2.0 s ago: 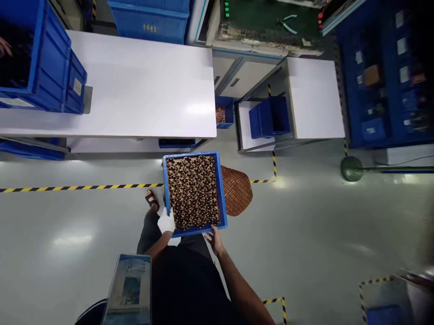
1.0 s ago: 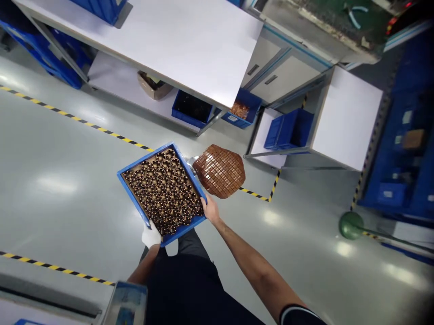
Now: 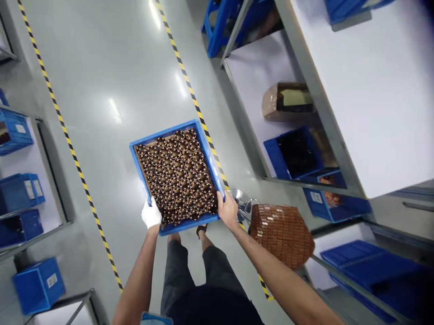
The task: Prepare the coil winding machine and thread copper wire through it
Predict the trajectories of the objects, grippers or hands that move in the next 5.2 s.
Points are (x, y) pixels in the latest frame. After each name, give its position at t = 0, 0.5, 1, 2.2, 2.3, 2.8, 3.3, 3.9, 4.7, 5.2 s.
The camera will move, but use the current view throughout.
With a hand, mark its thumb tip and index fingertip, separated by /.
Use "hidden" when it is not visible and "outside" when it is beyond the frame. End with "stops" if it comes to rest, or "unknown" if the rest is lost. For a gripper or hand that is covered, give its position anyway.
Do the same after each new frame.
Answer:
blue tray of wound copper coils: (176, 178) (151, 119) (128, 56) outside outside outside outside outside outside outside
left hand: (150, 198)/(153, 201) (126, 131)/(133, 140) (103, 73)/(112, 89) outside outside outside outside outside outside outside
right hand: (219, 192)/(218, 197) (188, 124)/(193, 125) (161, 53)/(165, 60) outside outside outside outside outside outside outside

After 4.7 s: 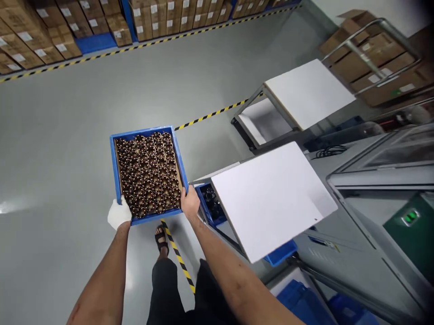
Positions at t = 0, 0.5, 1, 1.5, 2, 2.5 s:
blue tray of wound copper coils: (148, 175) (152, 107) (168, 64) (192, 39) (218, 24) (244, 11)
left hand: (123, 197)/(123, 204) (126, 117)/(126, 127) (146, 64)/(143, 75) (170, 32)/(165, 41) (199, 13)/(194, 20) outside/(229, 1)
right hand: (185, 189)/(185, 192) (179, 121)/(180, 127) (188, 79)/(188, 87) (201, 55)/(199, 62) (220, 38)/(217, 42) (240, 24)/(237, 27)

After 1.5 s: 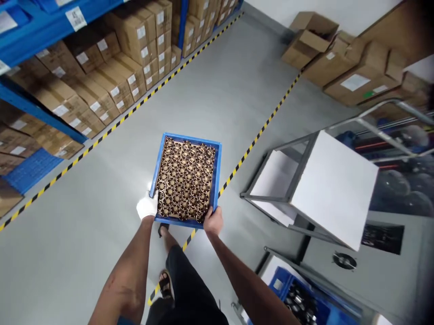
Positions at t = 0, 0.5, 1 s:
blue tray of wound copper coils: (186, 181) (202, 132) (221, 98)
left hand: (157, 191)/(153, 198) (173, 129)/(169, 134) (204, 83)/(197, 88)
right hand: (212, 207)/(211, 211) (217, 158)/(215, 162) (227, 120)/(224, 124)

